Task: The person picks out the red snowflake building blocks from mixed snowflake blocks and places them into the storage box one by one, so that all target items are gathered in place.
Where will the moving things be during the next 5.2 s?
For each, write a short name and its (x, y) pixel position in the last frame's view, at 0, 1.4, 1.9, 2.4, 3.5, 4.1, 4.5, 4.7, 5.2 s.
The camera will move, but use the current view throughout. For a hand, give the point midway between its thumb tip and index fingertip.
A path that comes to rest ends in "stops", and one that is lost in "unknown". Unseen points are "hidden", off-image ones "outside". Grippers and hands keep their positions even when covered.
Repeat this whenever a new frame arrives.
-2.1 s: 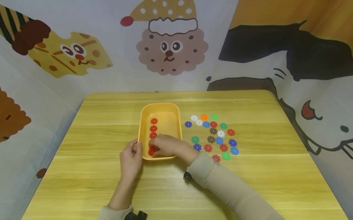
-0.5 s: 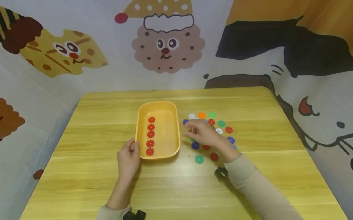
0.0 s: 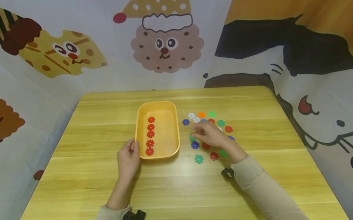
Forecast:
red snowflake block: (206, 146) (204, 143) (198, 133) (187, 121) (163, 114) (162, 120) stops
right hand: (192, 135) (203, 147) (196, 137) (185, 122) (161, 116) (160, 115) (166, 110) (175, 110) (185, 117)

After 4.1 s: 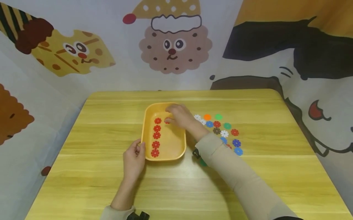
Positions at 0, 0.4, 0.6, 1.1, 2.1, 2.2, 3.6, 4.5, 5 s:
red snowflake block: (219, 159) (219, 159) (219, 159) (219, 159) (219, 159) (219, 159) (217, 149) (216, 142) (214, 142)
right hand: (166, 115) (173, 111) (181, 111) (191, 118) (207, 135) (208, 137) (216, 155) (218, 145) (214, 145)

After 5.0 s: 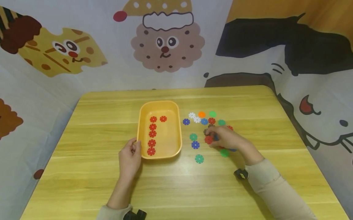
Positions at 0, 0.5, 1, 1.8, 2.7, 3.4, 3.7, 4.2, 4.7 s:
red snowflake block: (208, 139) (205, 136) (200, 125) (185, 117) (162, 122) (163, 127) stops
right hand: (209, 142) (204, 139) (199, 128) (184, 118) (162, 123) (161, 126) (163, 119) (171, 116) (182, 116)

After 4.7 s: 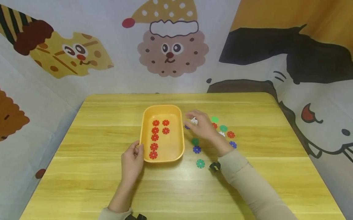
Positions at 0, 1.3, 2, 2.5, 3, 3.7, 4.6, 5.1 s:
red snowflake block: (214, 126) (214, 126) (214, 125) (214, 124) (214, 124) (203, 121) (187, 123) (177, 124)
right hand: (185, 119) (207, 122) (215, 126) (215, 125) (213, 125) (202, 122) (185, 125) (175, 125)

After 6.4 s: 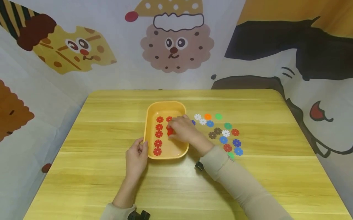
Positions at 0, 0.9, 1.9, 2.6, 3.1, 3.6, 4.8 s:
right hand: (169, 134) (167, 130) (198, 117) (211, 120) (219, 121) (227, 121) (237, 132)

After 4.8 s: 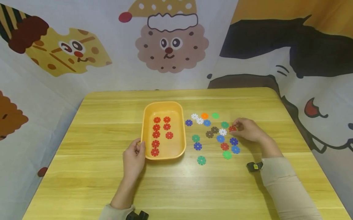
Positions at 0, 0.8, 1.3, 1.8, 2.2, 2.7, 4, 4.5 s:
red snowflake block: (232, 129) (234, 127) (229, 122) (215, 122) (204, 121) (190, 124) (166, 137) (166, 142)
right hand: (233, 130) (233, 129) (227, 123) (214, 124) (203, 123) (188, 127) (164, 141) (167, 130)

